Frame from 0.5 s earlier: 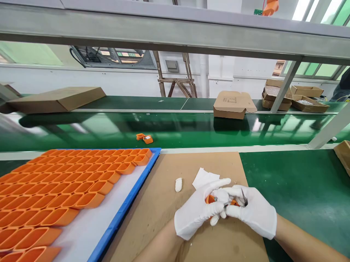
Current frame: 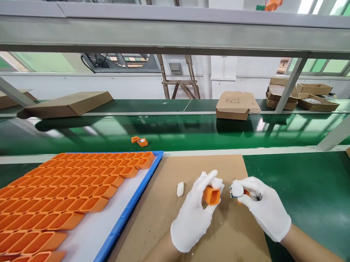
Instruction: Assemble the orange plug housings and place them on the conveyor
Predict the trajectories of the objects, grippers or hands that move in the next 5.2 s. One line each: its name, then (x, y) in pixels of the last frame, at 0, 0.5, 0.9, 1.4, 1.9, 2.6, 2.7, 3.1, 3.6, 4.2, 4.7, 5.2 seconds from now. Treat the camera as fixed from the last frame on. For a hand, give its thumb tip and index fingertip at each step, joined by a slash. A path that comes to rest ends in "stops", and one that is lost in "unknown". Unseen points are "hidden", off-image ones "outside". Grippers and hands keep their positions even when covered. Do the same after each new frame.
orange plug housing shell: (212, 196) (213, 192) (220, 196) (221, 202) (223, 204) (223, 203) (220, 197) (221, 200) (223, 205) (226, 200) stops
orange plug cap with wired circuit board: (240, 191) (242, 191) (243, 196) (236, 205) (236, 205) (241, 194) (244, 193) (240, 201) (235, 206) (235, 199) (234, 199) (237, 195)
metal tweezers: (257, 196) (262, 204) (263, 215) (250, 232) (247, 233) (250, 216) (254, 217) (253, 228) (244, 235) (247, 235) (243, 235) (261, 237)
left hand: (218, 199)/(218, 175) (221, 198)/(226, 185) (221, 199)/(228, 188) (226, 207)/(229, 190) (226, 206)/(230, 191) (224, 206)/(226, 183) (219, 196)/(225, 181) (222, 199)/(227, 191) (229, 209)/(230, 196) (232, 200)/(233, 190) (231, 207)/(228, 191) (231, 209)/(228, 191)
right hand: (239, 197)/(236, 195) (241, 192)/(236, 190) (243, 194)/(236, 195) (242, 202)/(230, 193) (248, 200)/(233, 193) (246, 193)/(236, 186) (247, 193)/(237, 185) (244, 201)/(236, 189) (246, 203)/(232, 198) (240, 206)/(233, 184) (238, 206)/(232, 190) (235, 210)/(230, 197)

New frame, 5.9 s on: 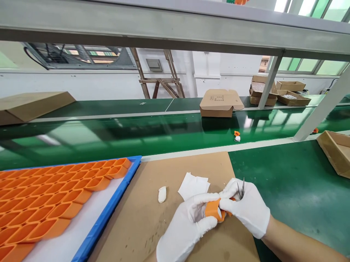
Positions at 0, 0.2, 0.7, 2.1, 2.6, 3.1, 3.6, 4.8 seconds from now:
orange plug housing shell: (213, 210) (216, 202) (214, 212) (204, 206) (205, 205) (202, 202) (200, 203) (201, 205)
orange plug cap with wired circuit board: (225, 209) (225, 209) (221, 233) (205, 207) (207, 206) (212, 209) (212, 207) (213, 210)
metal tweezers: (241, 191) (229, 188) (219, 197) (237, 221) (238, 217) (247, 197) (214, 193) (213, 197)
left hand: (220, 216)/(220, 199) (220, 214)/(219, 190) (219, 215)/(218, 196) (199, 213)/(210, 191) (207, 207)/(212, 190) (208, 210)/(211, 190) (210, 207)/(212, 191) (209, 210)/(212, 189)
right hand: (220, 203)/(227, 200) (212, 199)/(219, 203) (206, 206)/(212, 221) (213, 215)/(204, 224) (217, 212)/(207, 220) (228, 194)/(227, 186) (233, 196)/(210, 185) (238, 201)/(216, 192)

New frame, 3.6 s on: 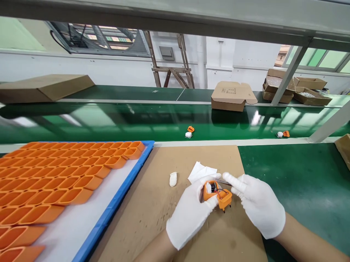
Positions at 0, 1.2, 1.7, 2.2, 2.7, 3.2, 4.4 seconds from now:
orange plug housing shell: (210, 191) (211, 193) (213, 191) (220, 195) (221, 195) (214, 197) (219, 194)
orange plug cap with wired circuit board: (222, 196) (222, 200) (223, 199) (229, 203) (230, 207) (222, 207) (229, 201)
metal tweezers: (225, 183) (223, 187) (225, 187) (231, 190) (232, 196) (246, 185) (271, 187)
left hand: (221, 196)/(222, 181) (219, 199)/(222, 179) (216, 201)/(222, 180) (229, 203)/(232, 188) (234, 202)/(233, 184) (211, 202)/(224, 186) (220, 203)/(224, 178)
right hand: (244, 189)/(222, 175) (248, 195)/(226, 183) (247, 196)/(229, 186) (237, 190)/(224, 189) (236, 195)/(226, 201) (249, 181)/(245, 180) (254, 185)/(248, 187)

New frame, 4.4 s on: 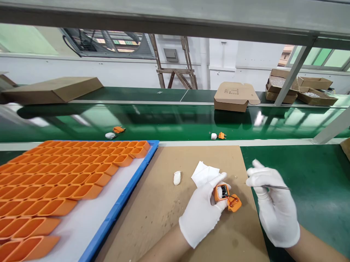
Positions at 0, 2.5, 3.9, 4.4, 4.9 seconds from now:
orange plug housing shell: (221, 193) (200, 134) stops
orange plug cap with wired circuit board: (231, 200) (150, 131) stops
metal tweezers: (272, 187) hidden (252, 212) (262, 203) (263, 205)
orange plug housing shell: hidden (207, 197) (216, 206) (215, 187) (213, 185)
orange plug cap with wired circuit board: (218, 136) (227, 190) (238, 195) (244, 188) (245, 187)
left hand: (223, 203)/(226, 178) (220, 174)/(222, 190) (232, 189)/(227, 210) (218, 195)/(222, 178) (220, 191)/(222, 177)
right hand: (255, 185)/(250, 186) (223, 193)/(223, 176) (236, 199)/(228, 187) (244, 191)/(238, 184) (245, 192)/(242, 178)

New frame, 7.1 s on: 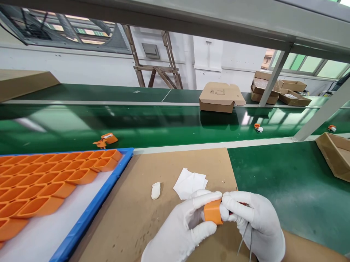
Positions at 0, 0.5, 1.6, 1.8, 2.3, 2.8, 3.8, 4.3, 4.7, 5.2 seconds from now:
metal tweezers: (247, 239) hidden (255, 201) (257, 201) (259, 206) (260, 245) (246, 244) (254, 201) (238, 188) (245, 199)
orange plug housing shell: (213, 212) (215, 205) (203, 201) (201, 200) (203, 213) (209, 215) (214, 204) (217, 216) (221, 207) (222, 221)
orange plug cap with wired circuit board: (225, 212) hidden (232, 190) (234, 188) (235, 192) (228, 217) (224, 204) (231, 222) (232, 212) (226, 243)
left hand: (221, 225)/(225, 199) (219, 212)/(223, 191) unknown

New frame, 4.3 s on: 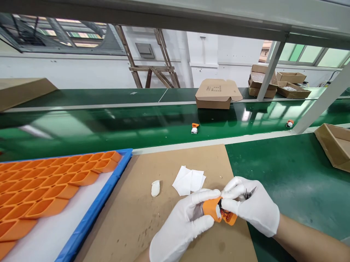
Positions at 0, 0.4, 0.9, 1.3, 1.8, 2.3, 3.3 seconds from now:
metal tweezers: (249, 194) (234, 182) (239, 192) (246, 203) (254, 201) (245, 202) (230, 177)
orange plug housing shell: (212, 209) (217, 201) (218, 214) (211, 195) (211, 195) (213, 196) (207, 203)
orange plug cap with wired circuit board: (226, 214) (228, 205) (222, 234) (217, 210) (219, 204) (220, 208) (207, 223)
left hand: (216, 217)/(219, 196) (218, 207)/(217, 187) (220, 216)/(218, 206) (208, 203)/(211, 184) (204, 200)/(213, 185) (207, 201)/(218, 189) (205, 212)/(216, 194)
right hand: (221, 206)/(223, 208) (214, 199)/(219, 199) unknown

